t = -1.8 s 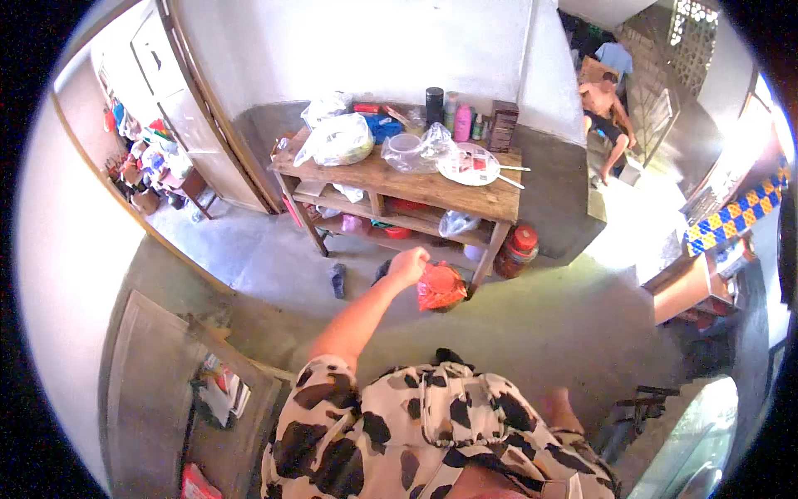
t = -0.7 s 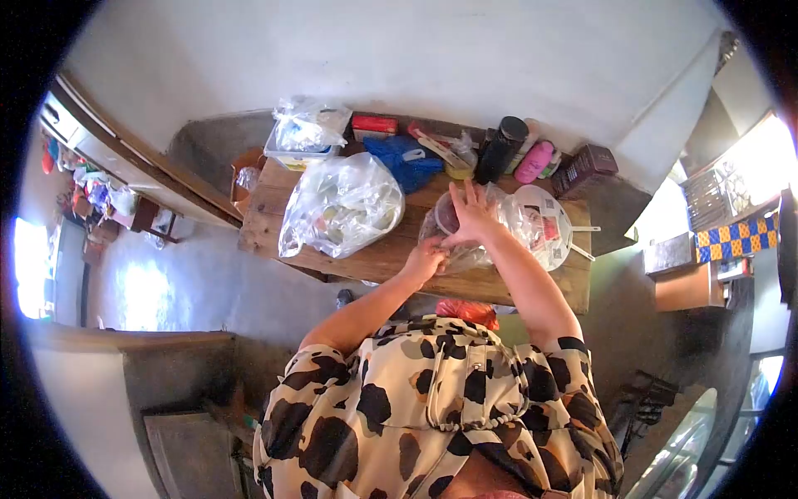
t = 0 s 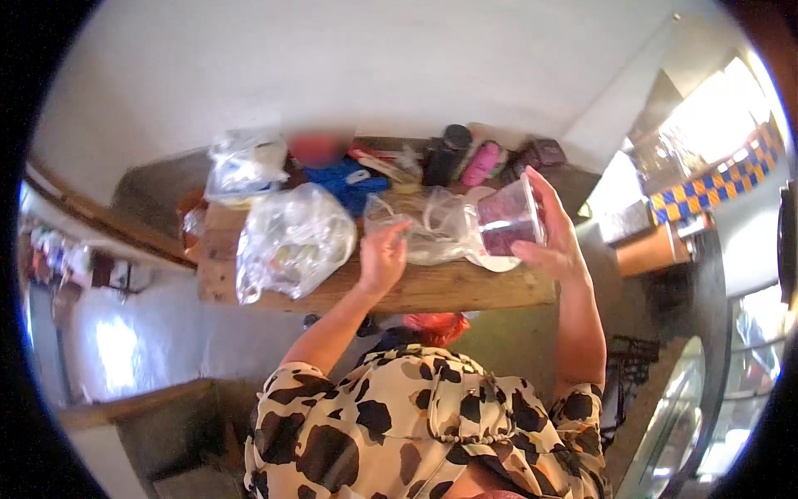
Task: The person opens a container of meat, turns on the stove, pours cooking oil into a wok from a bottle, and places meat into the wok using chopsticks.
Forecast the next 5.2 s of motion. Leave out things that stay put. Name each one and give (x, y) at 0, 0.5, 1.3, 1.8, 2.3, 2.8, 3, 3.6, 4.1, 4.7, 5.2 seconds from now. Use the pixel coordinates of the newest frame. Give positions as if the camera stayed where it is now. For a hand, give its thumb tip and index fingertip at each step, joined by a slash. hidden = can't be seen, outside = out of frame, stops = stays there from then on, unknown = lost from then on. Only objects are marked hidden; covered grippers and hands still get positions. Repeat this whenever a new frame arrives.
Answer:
clear plastic tub of meat: (506, 221) (565, 379) outside outside outside outside outside outside outside hidden hidden
round clear plastic lid: (532, 210) (584, 389) outside outside outside outside outside outside hidden hidden hidden
left hand: (403, 240)/(407, 223) (588, 345)/(602, 369) outside outside outside outside outside outside unknown
right hand: (516, 249)/(528, 173) (569, 418)/(625, 368) outside outside outside outside outside unknown

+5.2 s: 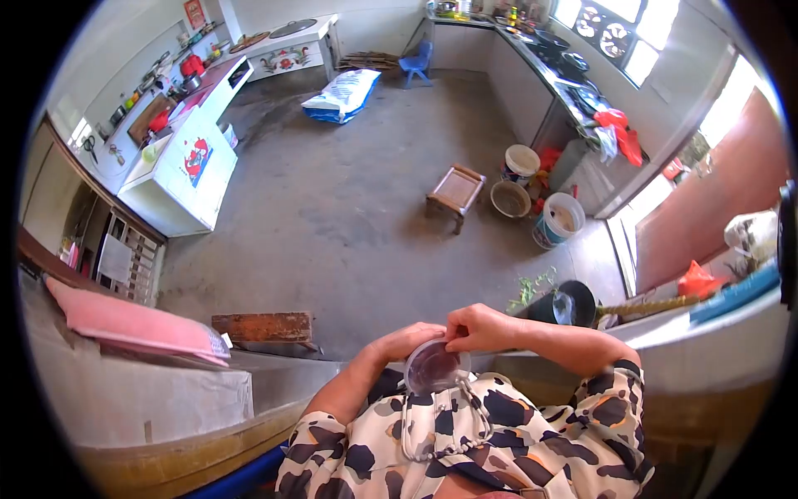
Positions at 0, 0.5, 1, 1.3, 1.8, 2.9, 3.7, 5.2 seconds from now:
clear plastic tub of meat: (435, 364) (396, 224) (381, 132) (387, 99) (394, 61) (455, 36) (485, 29) (527, 38)
round clear plastic lid: (436, 368) (394, 219) (379, 124) (385, 91) (393, 58) (454, 30) (483, 18) (528, 36)
left hand: (442, 340)/(450, 345) (400, 213)/(408, 214) (386, 121)/(392, 126) (390, 94)/(394, 95) (401, 57)/(404, 59) (458, 31)/(462, 37) (489, 25)/(490, 31) (530, 35)/(531, 41)
right hand: (451, 349)/(452, 343) (402, 196)/(407, 192) (382, 110)/(386, 107) (380, 79)/(385, 80) (396, 52)/(398, 52) (461, 30)/(463, 28) (485, 22)/(486, 20) (529, 39)/(531, 39)

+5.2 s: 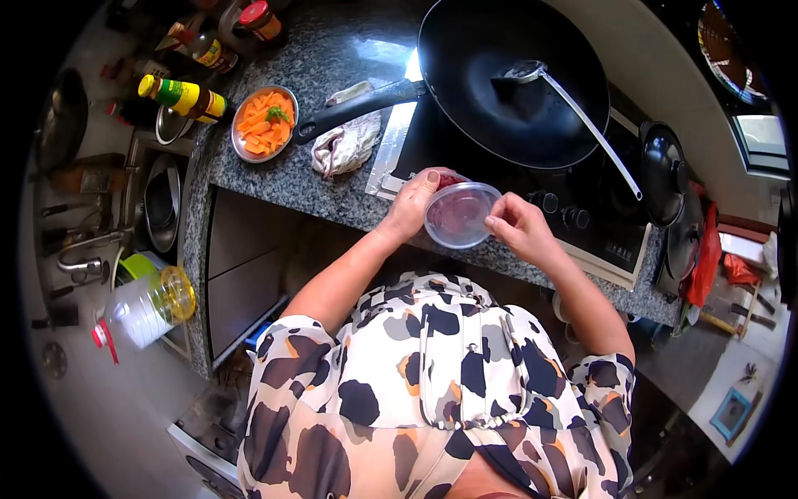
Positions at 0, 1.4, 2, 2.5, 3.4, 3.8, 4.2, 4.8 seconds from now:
clear plastic tub of meat: (449, 200) (445, 197) (614, 263) (622, 247) stops
round clear plastic lid: (463, 215) (616, 264) (638, 250) stops
left hand: (435, 170)/(455, 175) (416, 173)/(434, 173) (615, 245)/(610, 242) (620, 232)/(614, 232) (592, 328)/(585, 318) (592, 311)/(607, 293) (592, 302)/(599, 289) (588, 307)/(593, 286)
right hand: (487, 225)/(496, 222) (617, 282)/(613, 281) (641, 264)/(640, 260) (641, 297)/(640, 296) (662, 390)/(662, 387) (641, 314)/(645, 308) (627, 305)/(631, 302) (625, 311)/(629, 309)

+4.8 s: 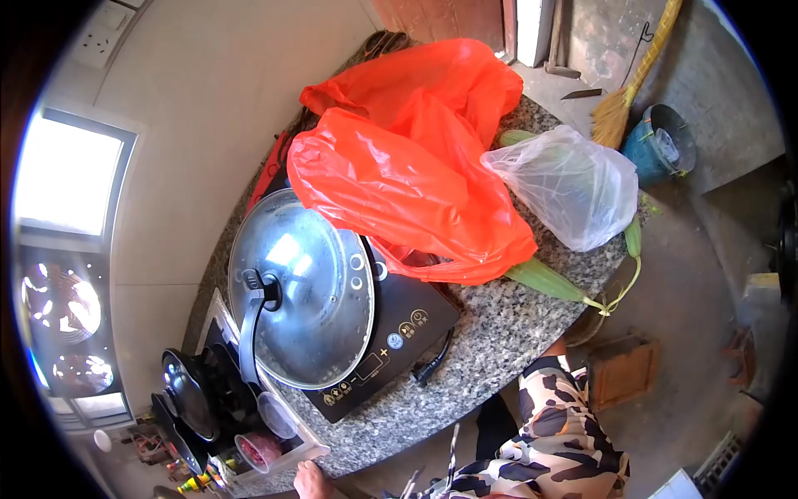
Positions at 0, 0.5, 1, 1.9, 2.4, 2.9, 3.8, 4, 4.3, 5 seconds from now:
left hand: (330, 482)/(313, 467) (328, 478)/(313, 464) (328, 481)/(313, 469) (326, 479)/(313, 467) (327, 474)/(321, 466) (314, 494)/(303, 491) outside outside outside outside
right hand: (536, 317)/(543, 302) (536, 321)/(543, 306) (525, 324)/(532, 309) (508, 325)/(512, 310) (463, 382)/(457, 372) outside (242, 461)/(236, 454) stops

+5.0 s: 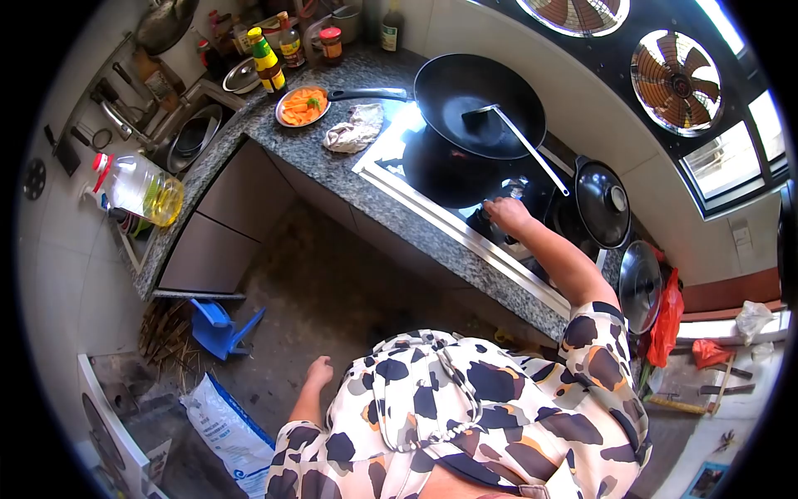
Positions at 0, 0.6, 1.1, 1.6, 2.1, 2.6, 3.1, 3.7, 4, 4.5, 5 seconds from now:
metal spatula: (519, 135) (519, 135) (514, 130) (529, 135) (554, 155) (551, 143) stops
left hand: (328, 367)/(327, 358) (321, 376)/(320, 367) (322, 373)/(322, 364) (329, 367)/(327, 360) (333, 354)/(331, 346) (337, 364)/(334, 356) (340, 358)/(338, 350) (340, 363)/(340, 367) (320, 338)/(321, 342) (196, 268)/(196, 261) (109, 187)/(87, 193)
right hand: (493, 221)/(491, 211) (494, 215)/(491, 210) (538, 170)/(542, 162) (564, 163)/(567, 160) (593, 179)/(594, 176) (594, 165)/(591, 162) (598, 166)/(593, 160) (552, 175)/(554, 175) (454, 259)/(445, 252) (185, 189)/(176, 185) (89, 174)/(94, 160)

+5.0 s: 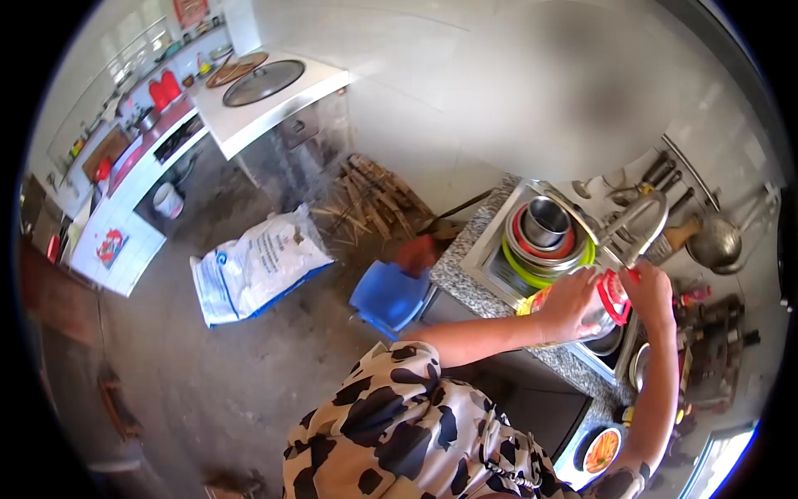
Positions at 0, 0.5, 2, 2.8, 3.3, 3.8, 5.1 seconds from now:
large cooking oil bottle: (576, 309) (583, 311) (585, 313) (611, 399) outside outside (464, 469)
red bottle cap: (631, 277) (631, 273) hidden hidden (605, 496) stops
left hand: (599, 321)/(603, 273) (596, 321)/(611, 272) (562, 326)/(572, 288) (592, 356)/(600, 358) (550, 486)/(553, 498) (496, 489)/(492, 491) (449, 436)/(443, 433)
right hand: (623, 271)/(634, 272) (632, 280)/(639, 264) (621, 297)/(627, 293) (648, 484)/(656, 485) outside outside outside

